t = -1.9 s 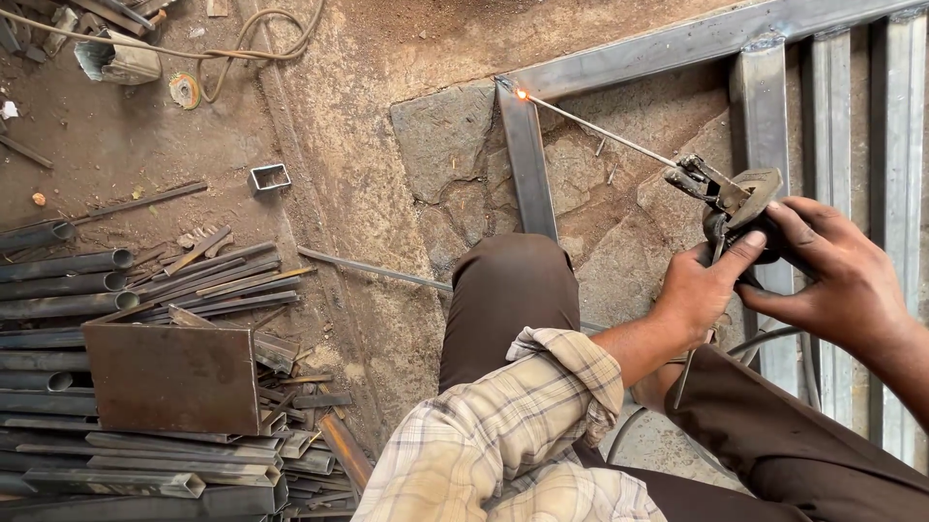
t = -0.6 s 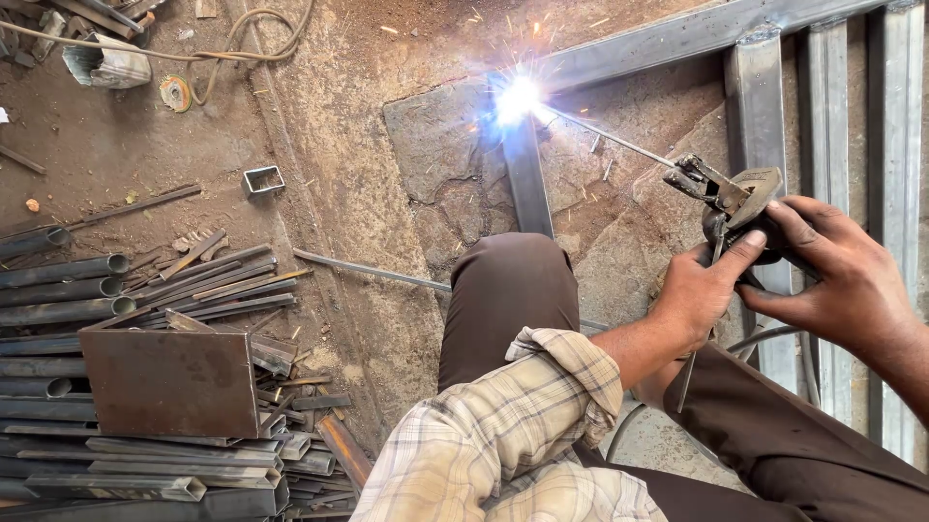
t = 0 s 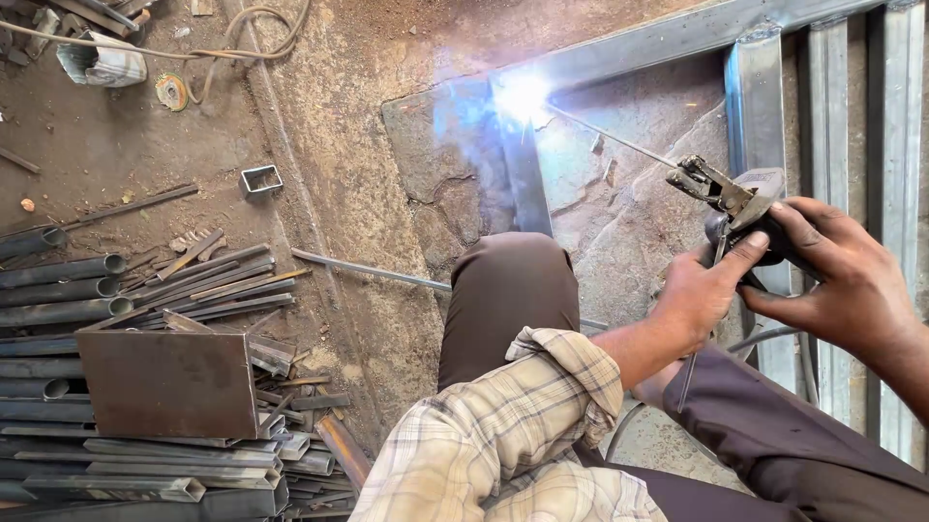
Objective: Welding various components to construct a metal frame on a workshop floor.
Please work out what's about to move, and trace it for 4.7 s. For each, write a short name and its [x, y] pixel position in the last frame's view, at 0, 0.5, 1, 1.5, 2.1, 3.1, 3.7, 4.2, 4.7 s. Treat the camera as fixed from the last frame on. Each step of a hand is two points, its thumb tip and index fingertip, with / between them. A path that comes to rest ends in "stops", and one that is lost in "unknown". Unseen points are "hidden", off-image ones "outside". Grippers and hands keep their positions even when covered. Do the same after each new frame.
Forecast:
black electrode holder with clamped electrode: [742, 212] [741, 209] [728, 199] [732, 199] [735, 200] [731, 199] [731, 198] [731, 198] [801, 173]
thin gray filler rod: [701, 319] [698, 313] [692, 312] [692, 309] [694, 310] [694, 312] [694, 310] [696, 314] [593, 232]
left hand: [754, 240]/[762, 249] [755, 237]/[762, 244] [741, 227]/[750, 231] [742, 229]/[750, 234] [745, 229]/[750, 236] [743, 228]/[751, 232] [743, 228]/[751, 230] [744, 228]/[752, 230] [750, 212]/[724, 206]
right hand: [752, 289]/[774, 204] [748, 285]/[775, 199] [737, 278]/[758, 191] [738, 278]/[758, 192] [740, 279]/[761, 194] [740, 280]/[761, 191] [738, 278]/[759, 191] [740, 281]/[760, 194] [755, 258]/[836, 160]

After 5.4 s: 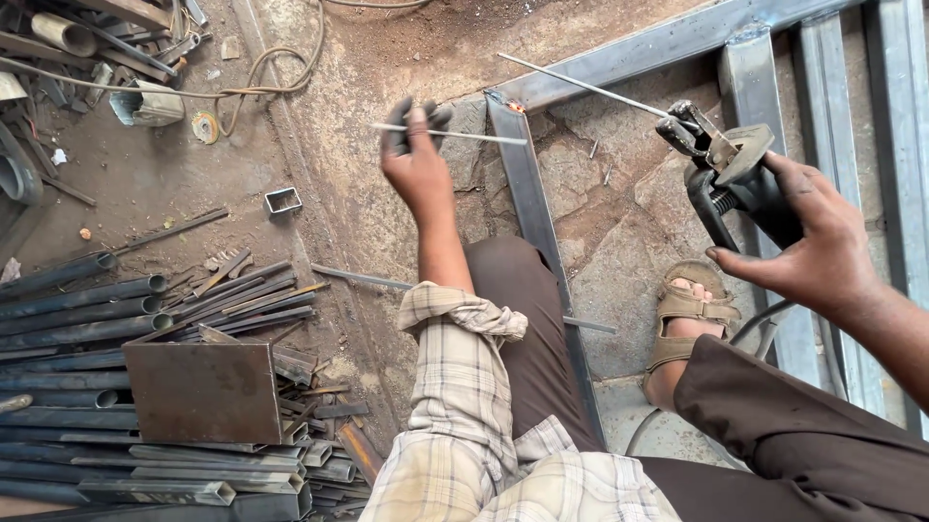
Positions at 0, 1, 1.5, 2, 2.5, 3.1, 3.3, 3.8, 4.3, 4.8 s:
black electrode holder with clamped electrode: [734, 174] [728, 199] [708, 220] [704, 223] stops
thin gray filler rod: [449, 133] [431, 185] [430, 166] stops
left hand: [417, 116]/[415, 102] [465, 146]/[458, 126] [469, 135]/[461, 130] [463, 140]/[459, 142] [474, 135]/[466, 138] stops
right hand: [720, 252]/[767, 147] [716, 273]/[759, 183] [706, 286]/[729, 211] [706, 290]/[723, 215] [702, 288]/[727, 216] [700, 290]/[723, 218] stops

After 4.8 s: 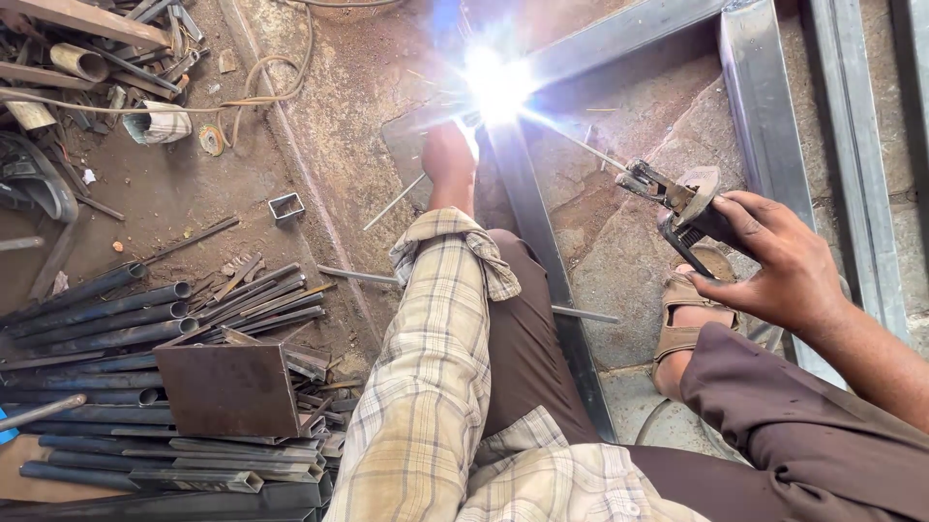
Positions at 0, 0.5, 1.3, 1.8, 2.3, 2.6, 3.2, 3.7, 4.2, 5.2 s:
right hand: [694, 276]/[715, 199] [698, 277]/[724, 201] [696, 278]/[720, 202] [698, 276]/[718, 202] [698, 278]/[719, 203] [701, 280]/[721, 204] [696, 277]/[719, 203] [712, 280]/[738, 202] [705, 282]/[731, 205] [703, 282]/[729, 203]

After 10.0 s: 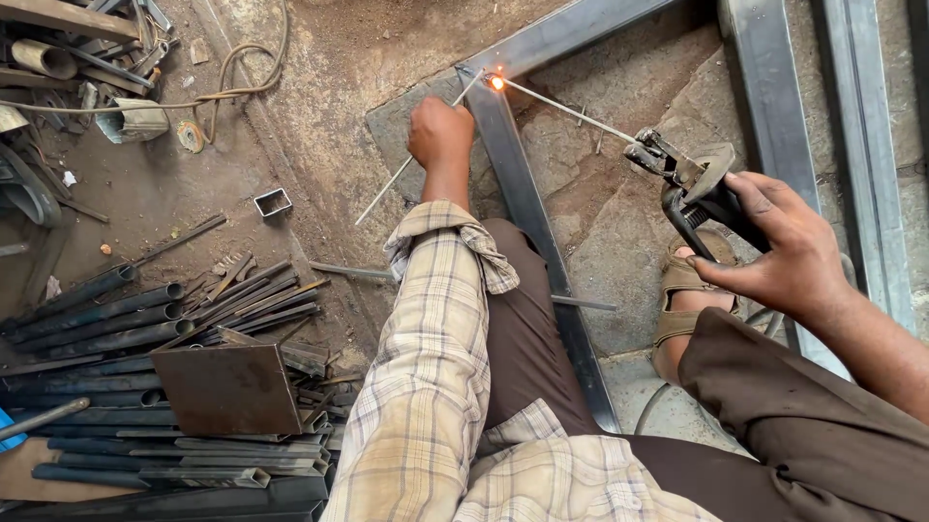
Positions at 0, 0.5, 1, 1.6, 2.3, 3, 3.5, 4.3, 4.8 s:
thin gray filler rod: [420, 148] [431, 129] [434, 124] [431, 118] [436, 111] [440, 102] [441, 103] [413, 138] [416, 139]
left hand: [453, 110]/[444, 114] [439, 108]/[436, 92] [445, 106]/[440, 94] [450, 100]/[440, 93] [449, 99]/[436, 88] [449, 104]/[439, 95] [449, 104]/[437, 96] [415, 130]/[415, 123] [418, 132]/[420, 125]

